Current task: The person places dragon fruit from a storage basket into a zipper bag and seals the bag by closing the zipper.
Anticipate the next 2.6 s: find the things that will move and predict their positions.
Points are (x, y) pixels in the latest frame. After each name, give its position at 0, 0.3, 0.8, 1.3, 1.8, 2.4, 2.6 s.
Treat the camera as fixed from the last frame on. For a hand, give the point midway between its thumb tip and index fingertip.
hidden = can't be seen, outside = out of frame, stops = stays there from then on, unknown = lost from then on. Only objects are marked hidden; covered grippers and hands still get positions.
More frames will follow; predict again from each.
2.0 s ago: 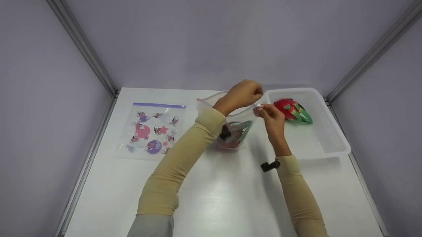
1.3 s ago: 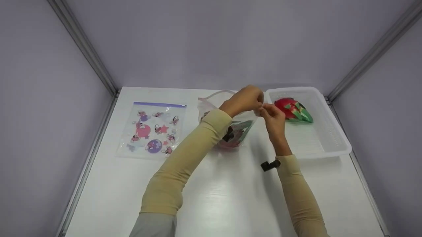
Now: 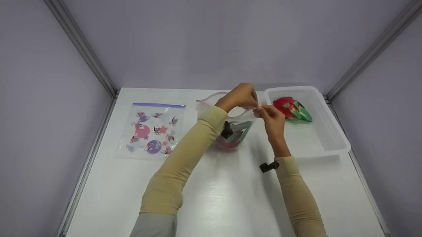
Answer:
left hand: (256, 105) (255, 105) (252, 105) (250, 105) (244, 106) (238, 105) unknown

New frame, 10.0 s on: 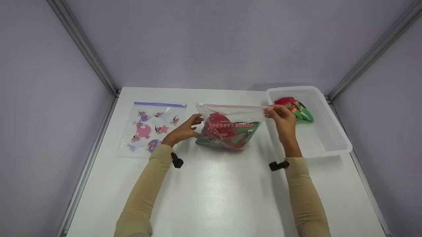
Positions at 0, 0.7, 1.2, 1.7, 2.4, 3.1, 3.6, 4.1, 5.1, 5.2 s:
pink-zipper bag with dragon fruits: (229, 126) (230, 126) (231, 127) (231, 126) (230, 126) (229, 126) (228, 125) (229, 124) (230, 117) (230, 116)
left hand: (203, 124) (211, 126) (213, 127) (213, 126) (212, 127) (212, 126) (211, 125) (210, 124) (212, 120) (212, 120)
right hand: (268, 108) (268, 109) (266, 114) (255, 129) (245, 135) (245, 134) (244, 134) (244, 134) (248, 126) (248, 125)

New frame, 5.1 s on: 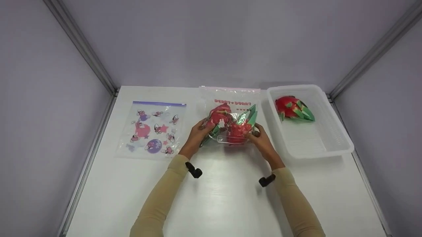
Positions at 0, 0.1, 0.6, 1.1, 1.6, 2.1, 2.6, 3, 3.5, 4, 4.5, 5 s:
left hand: (212, 120) (212, 120) (212, 117) (213, 116) (213, 117) (210, 117) (210, 119) (210, 117) (209, 113) (209, 112) (207, 113) (203, 115)
right hand: (248, 126) (249, 125) (249, 120) (248, 116) (249, 117) (250, 118) (249, 120) (248, 118) (248, 115) stops

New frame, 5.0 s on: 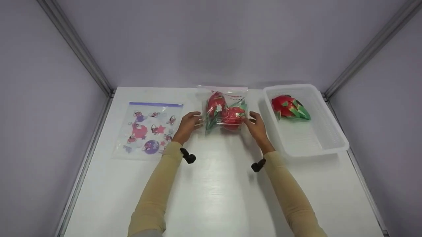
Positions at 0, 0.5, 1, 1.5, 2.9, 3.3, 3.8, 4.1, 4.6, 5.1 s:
purple-zipper cartoon print bag: (149, 130) (149, 130) (149, 130) (149, 130) (149, 130) (149, 130) (149, 130) (156, 129) (156, 132) (159, 137)
left hand: (201, 115) (198, 117) (188, 118) (176, 118) (140, 125) (134, 128) (125, 132) (125, 134) (128, 136) (133, 137)
right hand: (246, 114) (248, 114) (238, 116) (224, 120) (194, 128) (188, 133) (185, 137) (185, 138) (186, 139) (189, 139)

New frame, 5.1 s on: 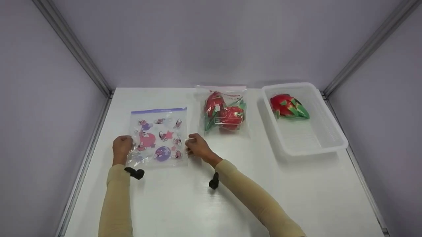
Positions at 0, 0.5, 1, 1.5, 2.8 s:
purple-zipper cartoon print bag: (158, 137) (159, 136) (158, 133) (159, 129) (174, 120)
left hand: (132, 138) (133, 137) (133, 135) (133, 133) (145, 121)
right hand: (188, 139) (188, 140) (188, 136) (190, 133) (205, 124)

